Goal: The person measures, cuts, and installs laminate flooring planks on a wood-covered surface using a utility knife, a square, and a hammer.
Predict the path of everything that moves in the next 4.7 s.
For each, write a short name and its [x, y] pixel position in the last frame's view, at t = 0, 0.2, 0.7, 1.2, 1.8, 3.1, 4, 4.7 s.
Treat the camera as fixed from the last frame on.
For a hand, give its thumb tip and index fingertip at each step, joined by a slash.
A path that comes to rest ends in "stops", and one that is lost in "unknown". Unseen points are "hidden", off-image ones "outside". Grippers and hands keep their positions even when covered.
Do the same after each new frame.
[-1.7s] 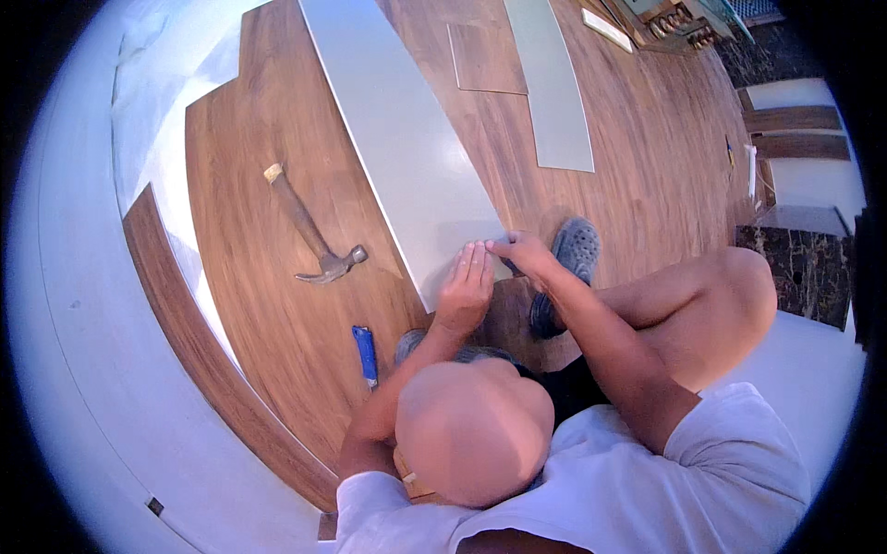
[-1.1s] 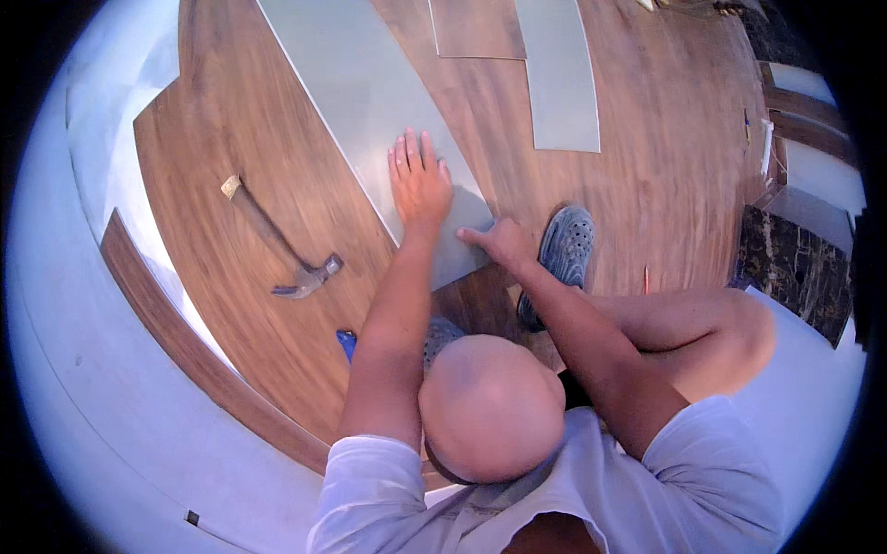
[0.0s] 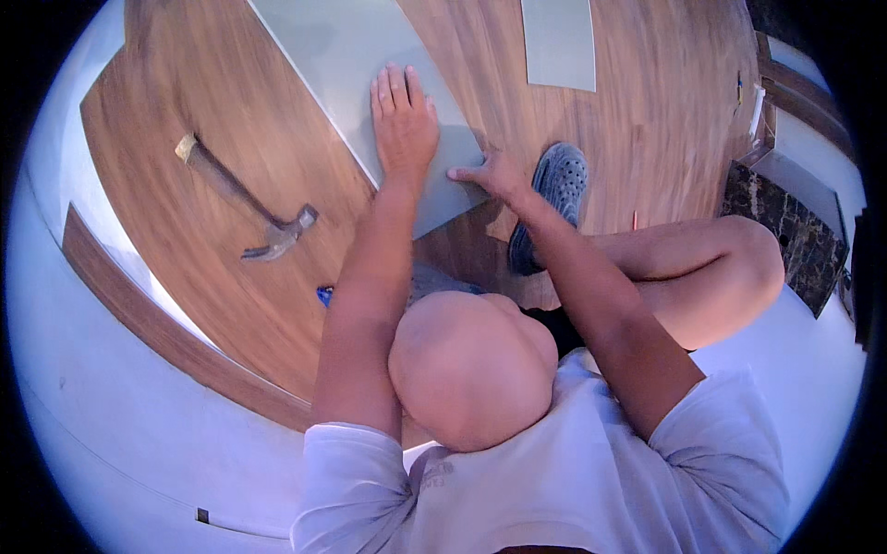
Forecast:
wood-look plank with grey backing, tapered end: [363, 62] [363, 69] [353, 59] [345, 44] [351, 56] outside outside [170, 127]
grey triangular plank offcut: hidden hidden hidden hidden hidden [461, 126] [496, 118] [496, 118]
left hand: [433, 103]/[416, 68] [441, 132]/[427, 98] [443, 138]/[435, 106] [443, 136]/[439, 107] [411, 137]/[417, 109] [378, 41]/[369, 19] [443, 168]/[373, 153] [365, 230]/[335, 197]
right hand: [451, 174]/[467, 149] [452, 175]/[464, 152] [454, 181]/[483, 158] [459, 184]/[490, 180] [433, 113]/[449, 116] [448, 74]/[475, 76] [384, 125]/[404, 105] [315, 184]/[313, 173]

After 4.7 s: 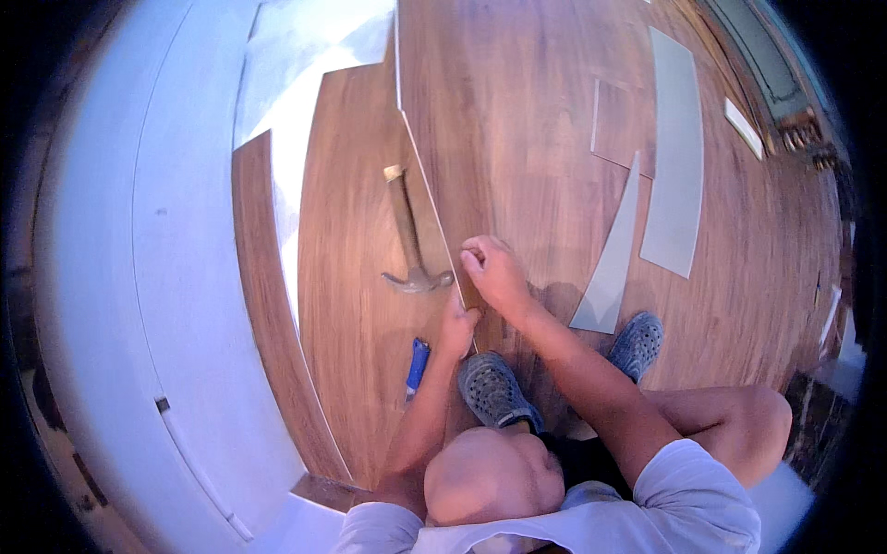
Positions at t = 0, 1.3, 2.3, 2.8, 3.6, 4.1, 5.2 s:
wood-look plank with grey backing, tapered end: [420, 145] [396, 226] [392, 183] [380, 180] stops
full-length brown wood-look plank: [270, 312] [270, 312] [270, 312] [270, 312] [275, 312] [276, 305] [362, 272]
left hand: [482, 311]/[473, 276] [384, 304]/[421, 281] [410, 302]/[397, 288] [344, 395]/[342, 393] [346, 476]/[357, 472] [355, 477]/[360, 485] [411, 360]/[397, 344]
right hand: [471, 253]/[472, 246] [479, 231]/[476, 244] [453, 178]/[457, 187] [445, 184]/[461, 193] [292, 274]/[300, 274] [282, 282]/[289, 283] [529, 150]/[514, 156]

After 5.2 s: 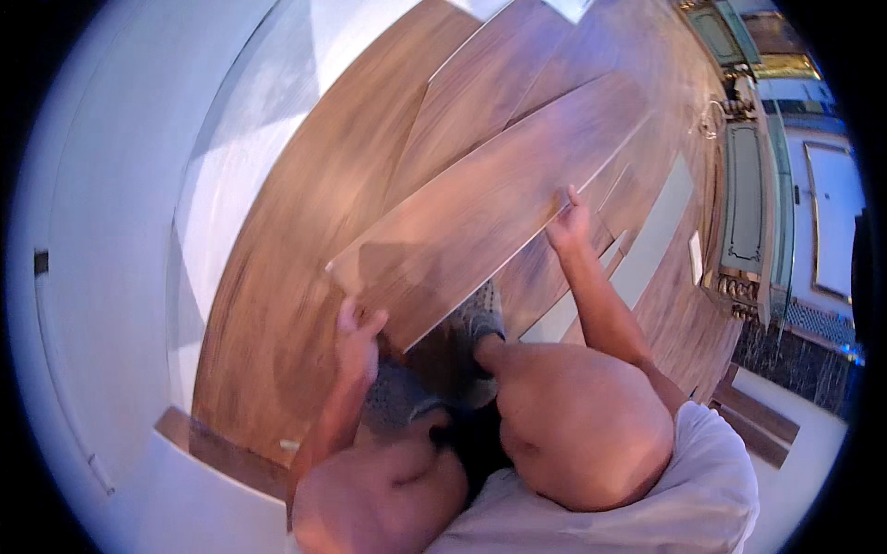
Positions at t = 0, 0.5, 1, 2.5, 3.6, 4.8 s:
wood-look plank with grey backing, tapered end: [464, 111] [464, 111] [464, 111] [333, 169] [274, 195] [297, 186]
full-length brown wood-look plank: [492, 208] [557, 210] stops
left hand: [382, 313]/[366, 290] [292, 320]/[283, 289] [243, 375]/[214, 331] [278, 236]/[265, 257] [255, 308]/[249, 331] [267, 344]/[210, 312]
right hand: [569, 187]/[553, 183] [597, 220]/[587, 214] [599, 212]/[597, 220] [379, 157]/[380, 154] [319, 127]/[328, 104] [409, 27]/[423, 17]

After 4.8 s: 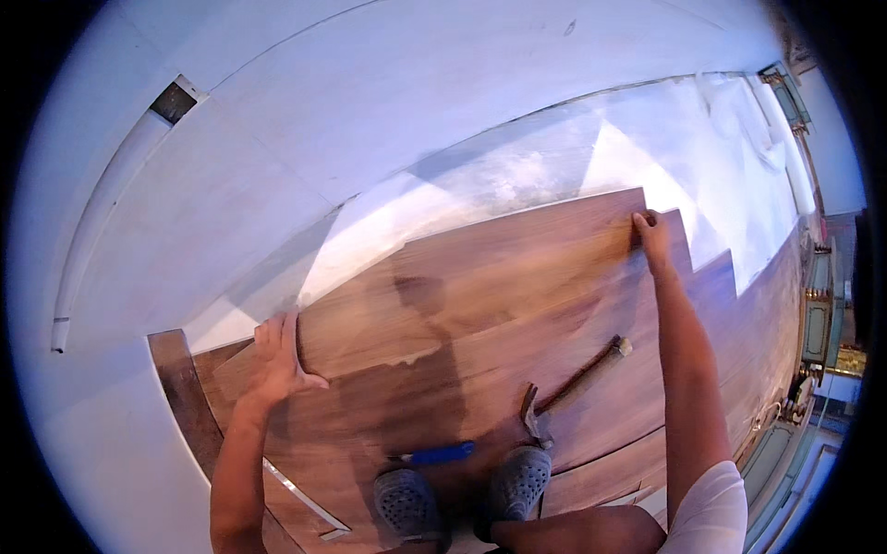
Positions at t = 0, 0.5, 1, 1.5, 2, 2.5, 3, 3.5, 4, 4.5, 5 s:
wood-look plank with grey backing, tapered end: [457, 277] [443, 212] [439, 216] [397, 226] [360, 244] [333, 265] [322, 259] [306, 272] [305, 274] [284, 277] [290, 272]
left hand: [321, 386]/[291, 312] [288, 328]/[262, 255] [287, 333]/[266, 257] [291, 337]/[262, 264] [279, 304]/[247, 272] [284, 300]/[252, 268] [268, 310]/[243, 282] [262, 319]/[243, 298] stops
right hand: [633, 214]/[645, 211] [611, 153]/[619, 158] [606, 165]/[614, 173] [611, 165]/[613, 172] [601, 170]/[598, 173] [619, 165]/[613, 165] [604, 172]/[600, 171] [595, 173]/[601, 168] [599, 157]/[607, 177] [597, 161]/[601, 178] [596, 165]/[603, 179]

